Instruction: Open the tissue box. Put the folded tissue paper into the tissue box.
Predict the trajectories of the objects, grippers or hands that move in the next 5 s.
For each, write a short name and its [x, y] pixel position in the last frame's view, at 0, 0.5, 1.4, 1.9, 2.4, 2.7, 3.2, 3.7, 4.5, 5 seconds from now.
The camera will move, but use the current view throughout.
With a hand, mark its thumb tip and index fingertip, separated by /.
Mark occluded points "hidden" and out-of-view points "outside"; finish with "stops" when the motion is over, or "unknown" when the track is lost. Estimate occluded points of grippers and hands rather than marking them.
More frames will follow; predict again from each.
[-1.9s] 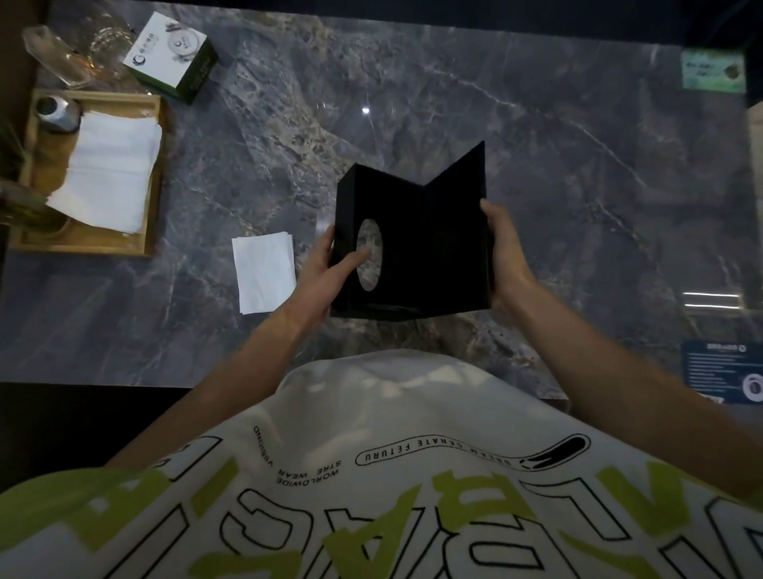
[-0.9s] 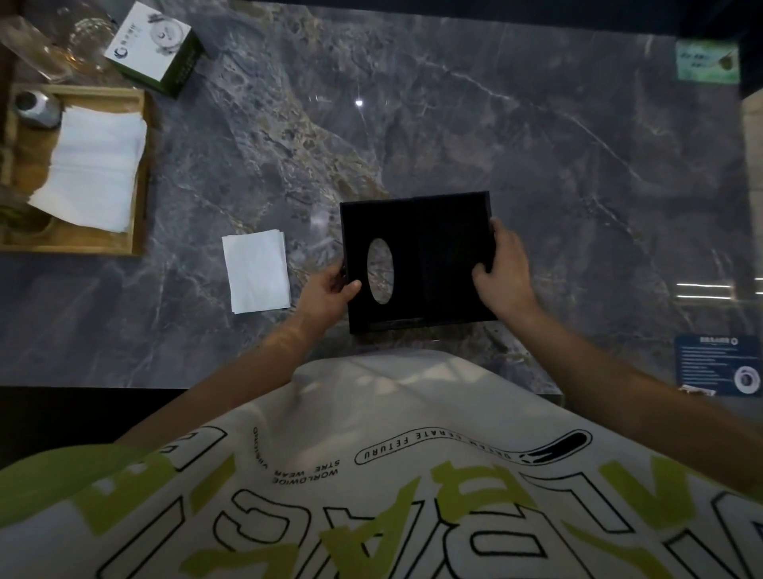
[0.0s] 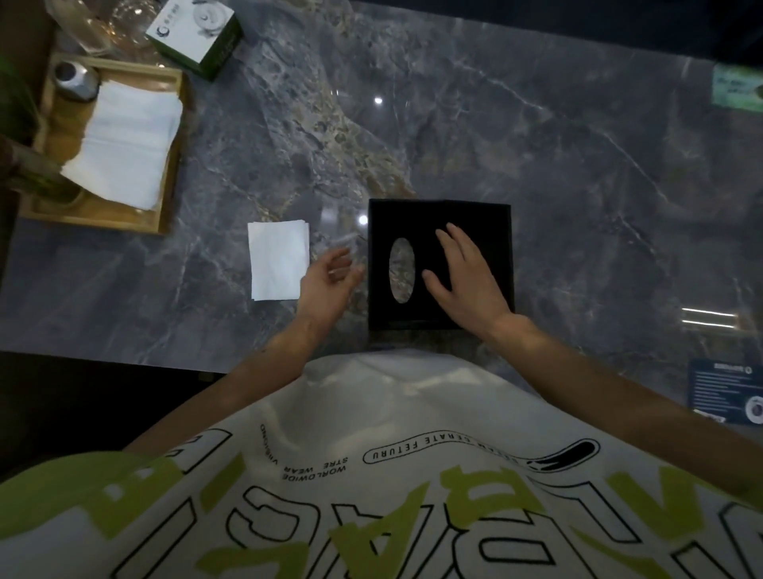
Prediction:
small folded white tissue stack: [278, 259] [277, 260] [280, 279] [285, 263] [368, 255] [403, 263] stops
left hand: [360, 267]/[347, 252] [253, 265]/[238, 252] [257, 279]/[259, 277] [270, 265]/[276, 257] [341, 258]/[350, 250] [376, 262]/[381, 255] [387, 264]/[390, 262] [386, 280]/[385, 271] [382, 294]/[388, 279] [376, 295]/[388, 268]
right hand: [427, 271]/[441, 233] [308, 249]/[318, 222] [295, 269]/[297, 268] [303, 263]/[305, 258] [387, 250]/[383, 239] [426, 261]/[441, 249] [432, 263]/[424, 255] [423, 276]/[419, 272] [431, 289]/[420, 264] [416, 292]/[410, 274]

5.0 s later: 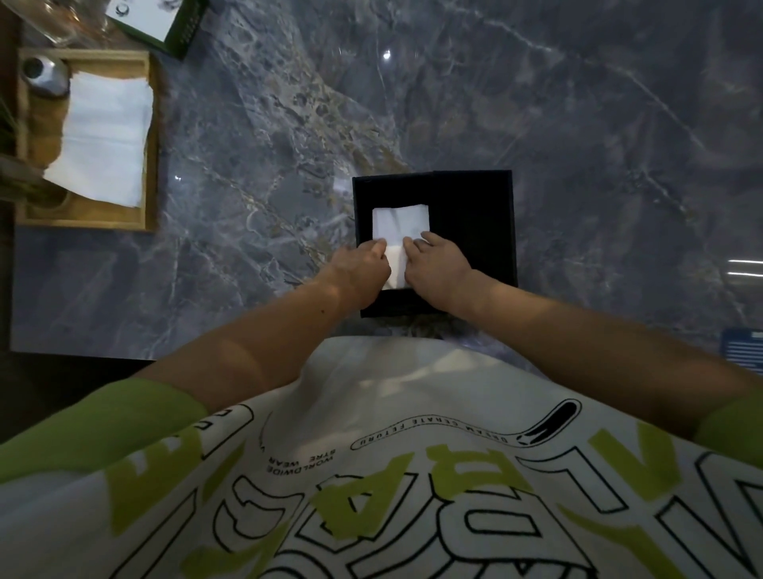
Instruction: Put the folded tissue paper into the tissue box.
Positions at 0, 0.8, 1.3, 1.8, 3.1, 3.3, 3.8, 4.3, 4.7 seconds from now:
small folded white tissue stack: [399, 245] [399, 247] [401, 272] stops
large white tissue stack: [105, 137] [105, 137] [105, 137] [105, 137] [115, 132] [117, 133] [107, 124] [95, 118] [180, 177]
left hand: [369, 279]/[381, 250] [377, 277]/[385, 233] [354, 260]/[334, 218] [202, 201]/[175, 165] [82, 131]/[48, 113] [79, 124]/[58, 116] [86, 110]/[80, 99] [70, 108]/[89, 103] [160, 167]/[181, 158]
right hand: [411, 274]/[405, 254] [431, 258]/[417, 219] [393, 241]/[386, 196] [237, 198]/[228, 141] [139, 134]/[157, 141] [143, 131]/[160, 134] [144, 136]/[159, 136] [127, 104]/[141, 126] [206, 159]/[213, 154]

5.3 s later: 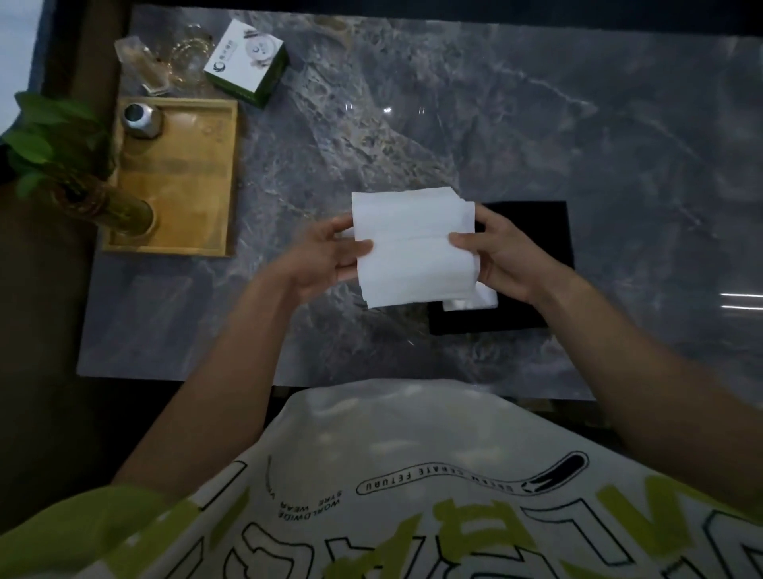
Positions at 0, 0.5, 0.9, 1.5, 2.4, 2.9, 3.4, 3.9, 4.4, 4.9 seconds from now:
large white tissue stack: [415, 246] [459, 244] [467, 223] [471, 238] [465, 262] [470, 264] [467, 289] [472, 272] [468, 265] [466, 262]
left hand: [373, 249]/[377, 222] [403, 251]/[420, 223] [401, 236]/[430, 220] [410, 198]/[431, 191] [445, 259]/[447, 249] [453, 259]/[452, 250] [436, 285]/[427, 268] [447, 281]/[450, 269] [461, 279]/[455, 271] [455, 296]/[454, 274]
right hand: [450, 240]/[440, 212] [498, 246]/[491, 214] [510, 231]/[509, 207] [515, 226]/[525, 226] [479, 255]/[473, 233] [478, 269]/[471, 250] [473, 291]/[480, 272] [487, 278]/[498, 248] [487, 276]/[479, 243] [485, 284]/[480, 257]

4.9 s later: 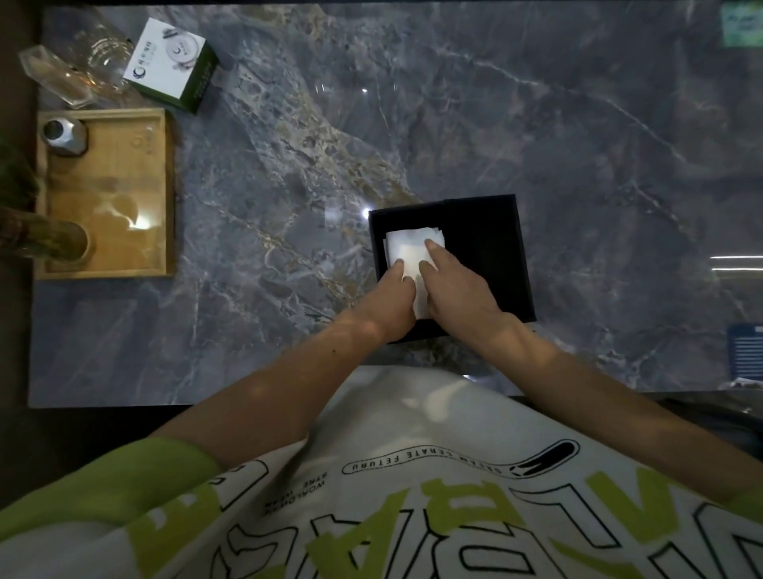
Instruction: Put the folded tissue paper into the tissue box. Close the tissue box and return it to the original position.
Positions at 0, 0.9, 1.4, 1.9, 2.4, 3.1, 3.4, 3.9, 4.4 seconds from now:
black tissue box: [451, 265] [451, 265] [448, 268] [457, 269] [441, 268] [415, 273] stops
left hand: [403, 302]/[404, 278] [403, 292]/[403, 281] [362, 262]/[362, 260] [363, 257]/[381, 263] [361, 259]/[381, 262] [354, 261]/[380, 265] [355, 262]/[379, 266] [385, 285]/[393, 276] [378, 254]/[394, 270]
right hand: [432, 288]/[427, 260] [433, 293]/[422, 265] [514, 257]/[521, 242] [544, 261]/[524, 264] [493, 271]/[478, 265] [439, 287]/[449, 265] [442, 290]/[450, 270] [440, 280]/[440, 270] [448, 263]/[435, 269]

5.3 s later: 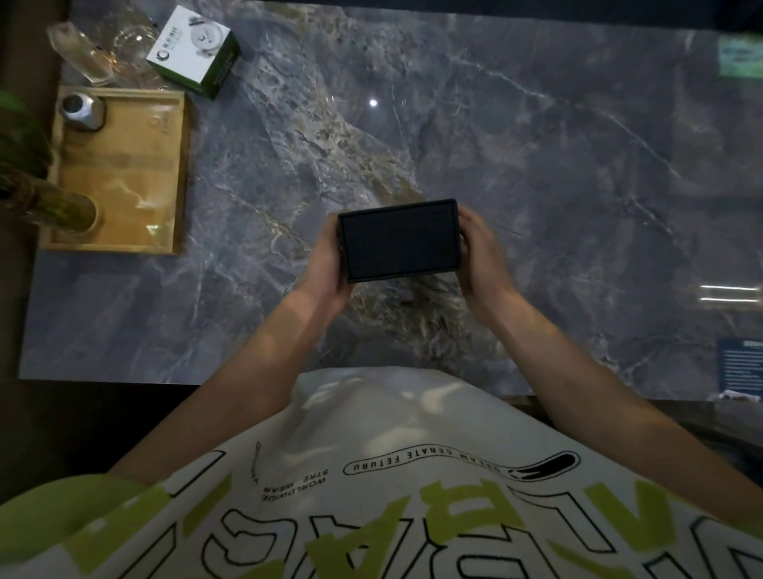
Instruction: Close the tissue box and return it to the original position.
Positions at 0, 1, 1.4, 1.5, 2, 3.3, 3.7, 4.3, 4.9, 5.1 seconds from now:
black tissue box: [399, 241] [265, 275] [163, 304] [139, 312] [107, 325] [115, 321] [105, 323] [108, 324] [82, 332] [87, 330]
large white tissue stack: hidden [256, 263] [164, 301] [141, 308] [109, 323] [109, 309] [105, 327] [73, 334] [85, 330] [85, 339]
left hand: [346, 215]/[383, 219] [226, 287]/[225, 264] [124, 329]/[117, 304] [103, 337]/[94, 313] [77, 350]/[67, 328] [81, 350]/[68, 336] [82, 350]/[69, 336] [83, 353]/[72, 337] [69, 349]/[69, 352] [70, 354]/[70, 353]
right hand: [451, 215]/[430, 217] [293, 260]/[282, 238] [200, 298]/[186, 269] [181, 304]/[167, 274] [137, 314]/[127, 288] [102, 299]/[115, 261] [106, 322]/[109, 320] [74, 348]/[76, 342] [94, 324]/[97, 312] [81, 320]/[78, 323]

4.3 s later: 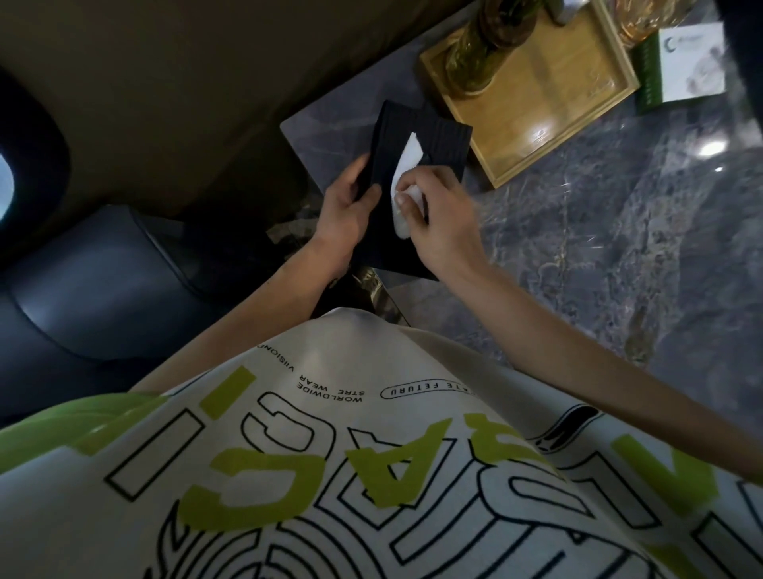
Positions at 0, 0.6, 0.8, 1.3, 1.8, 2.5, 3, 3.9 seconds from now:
black tissue box: [411, 191] [416, 191] [416, 192] [415, 191] [414, 192] [389, 143] [379, 128] [376, 111]
large white tissue stack: [407, 183] [408, 185] [398, 189] [383, 189] [385, 188] [376, 114] [367, 104] [358, 85]
left hand: [377, 192]/[372, 162] [403, 198]/[381, 186] [386, 193]/[375, 184] [366, 194]/[364, 185] [365, 197]/[377, 194] [357, 114]/[359, 129] [311, 139]/[293, 142] [332, 158]/[314, 152]
right hand: [403, 198]/[402, 192] [421, 191]/[429, 183] [424, 181]/[419, 180] [453, 204]/[466, 180] [444, 210]/[448, 201] [403, 176]/[414, 181] [397, 167]/[413, 167] [405, 162]/[413, 155]

